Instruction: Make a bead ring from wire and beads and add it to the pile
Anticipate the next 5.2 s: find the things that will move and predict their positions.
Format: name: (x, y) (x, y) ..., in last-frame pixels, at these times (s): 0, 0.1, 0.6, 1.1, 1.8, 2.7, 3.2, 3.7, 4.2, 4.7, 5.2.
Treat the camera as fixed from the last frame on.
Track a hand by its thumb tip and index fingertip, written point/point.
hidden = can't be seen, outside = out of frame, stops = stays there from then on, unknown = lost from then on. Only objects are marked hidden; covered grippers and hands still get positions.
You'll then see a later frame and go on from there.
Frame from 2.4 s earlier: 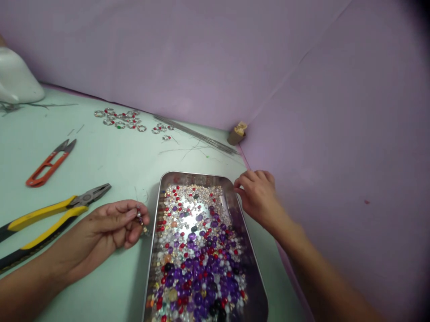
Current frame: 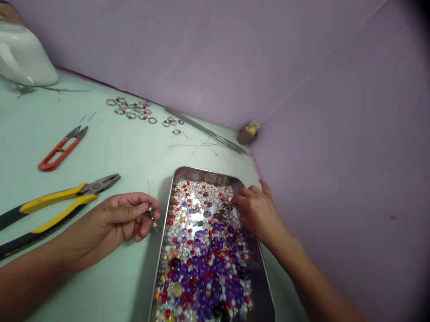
metal tray of beads: (210, 248) (210, 248) (210, 248) (210, 248) (210, 248) (210, 248) (219, 238) (226, 228) (246, 190) (248, 193) (248, 195)
beaded wire strand: (152, 215) (152, 214) (152, 215) (152, 215) (152, 216) (153, 214) (153, 215) (154, 217) (155, 216) (153, 226) (137, 243)
left hand: (151, 209)/(157, 207) (151, 210)/(157, 208) (151, 209)/(157, 208) (151, 210)/(159, 207) (151, 210)/(158, 208) (152, 209)/(158, 208) (153, 209)/(158, 208) (154, 209)/(158, 211) (152, 204)/(158, 207) (158, 206)/(158, 213) (149, 225)/(151, 234)
right hand: (241, 203)/(233, 205) (241, 203)/(233, 206) (239, 205)/(234, 212) (244, 204)/(241, 208) (239, 210)/(235, 215) unknown

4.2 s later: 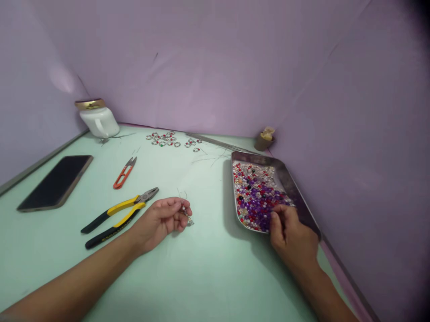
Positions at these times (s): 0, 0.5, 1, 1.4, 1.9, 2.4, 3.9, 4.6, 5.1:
beaded wire strand: (187, 215) (186, 222) (176, 232) (179, 230) (181, 232) stops
small purple bead: hidden hidden (199, 214) (198, 196) (194, 202) (194, 203) (195, 202) hidden hidden
left hand: (184, 205)/(188, 207) (188, 207)/(189, 213) (183, 218)/(185, 227) (188, 215)/(189, 226) (193, 218)/(191, 228) (191, 217)/(190, 227) (194, 217)/(192, 226) stops
right hand: (274, 215)/(274, 212) (278, 215)/(278, 211) (202, 213)/(204, 214) (198, 197)/(199, 198) (194, 201)/(195, 203) (195, 203)/(195, 204) (195, 202)/(195, 204) (200, 200)/(200, 203) (199, 199)/(198, 202)

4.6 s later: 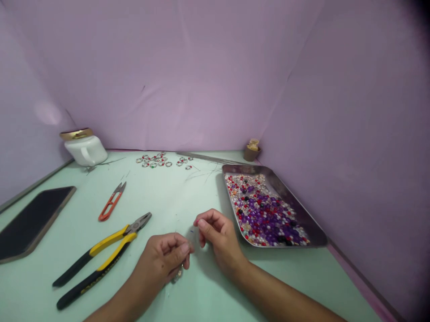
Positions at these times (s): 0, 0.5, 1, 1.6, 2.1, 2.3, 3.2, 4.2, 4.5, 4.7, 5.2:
beaded wire strand: (183, 264) (183, 265) (183, 265) (183, 265) (183, 264) (183, 265) (183, 252) (176, 242) (182, 241) stops
left hand: (194, 242)/(193, 254) (194, 244)/(192, 257) (193, 244)/(192, 258) (193, 243)/(192, 257) (192, 244)/(192, 257) (193, 243)/(193, 256) (191, 238)/(190, 253) (180, 230)/(181, 244) (179, 230)/(181, 233) (177, 226)/(178, 229) (181, 230)/(180, 238)
right hand: (198, 220)/(199, 224) (196, 220)/(196, 223) (193, 224)/(194, 224) (192, 226)/(192, 226) (193, 225)/(190, 222) (193, 225)/(191, 221) (193, 226)/(191, 221) (177, 247)/(179, 230) (177, 251)/(187, 248) (178, 252)/(187, 250) (177, 246)/(178, 244)

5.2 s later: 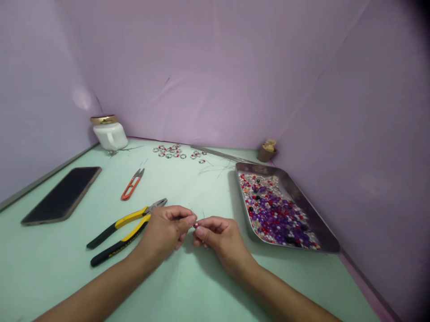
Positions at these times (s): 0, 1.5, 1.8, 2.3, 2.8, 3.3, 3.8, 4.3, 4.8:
beaded wire strand: (196, 225) (194, 230) (188, 243) (195, 236) (196, 232) (197, 229) (196, 249) (194, 252) (197, 247)
left hand: (197, 217)/(195, 223) (186, 225)/(191, 235) (183, 237)/(186, 247) (189, 235)/(201, 238) (188, 231)/(194, 237) (184, 228)/(189, 237) (197, 250)/(191, 253) (198, 247)/(204, 243) (194, 237)/(200, 244)
right hand: (194, 229)/(193, 228) (193, 232)/(194, 239) (189, 253)/(185, 261) (188, 251)/(183, 259) (195, 244)/(197, 255) (195, 230)/(195, 236) (194, 257)/(195, 261) (193, 269)/(192, 273) (195, 257)/(194, 260)

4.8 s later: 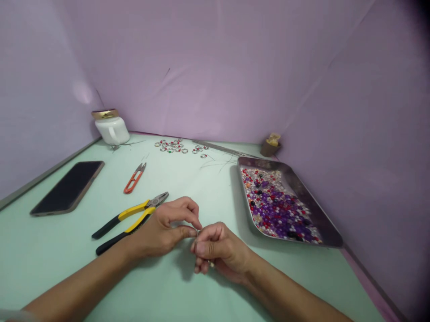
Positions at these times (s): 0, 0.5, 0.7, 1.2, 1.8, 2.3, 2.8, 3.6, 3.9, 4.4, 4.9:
beaded wire strand: (197, 238) (197, 230) (199, 226) (197, 225) (198, 230) (199, 218) (186, 264) (196, 249) (198, 252) (220, 256) (211, 270)
left hand: (195, 229)/(201, 235) (189, 219)/(198, 225) (189, 219)/(197, 225) (192, 224)/(192, 229) (197, 217)/(197, 223) (186, 207)/(183, 213) (185, 249)/(179, 254) (177, 241)/(180, 243) (178, 240)/(181, 243) (190, 264)/(195, 248) (207, 300)/(206, 296)
right hand: (195, 247)/(194, 251) (195, 237)/(196, 239) (198, 230)/(197, 234) (198, 227)/(195, 231) (194, 231)/(198, 238) (199, 218)/(198, 222) (196, 266)/(190, 243) (222, 247)/(213, 238) (222, 254)/(216, 247) (234, 233)/(237, 241) (225, 251)/(214, 256)

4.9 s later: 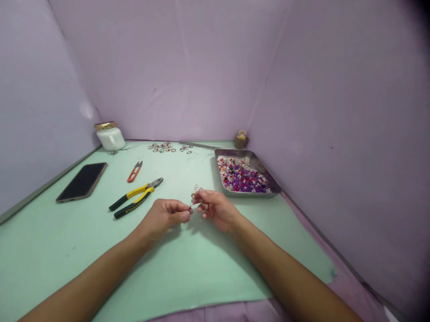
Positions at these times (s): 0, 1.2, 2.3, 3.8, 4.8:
right hand: (199, 190)/(194, 197) (193, 196)/(194, 203) (191, 212)/(188, 206) (190, 213)/(189, 211) (192, 211)/(194, 216)

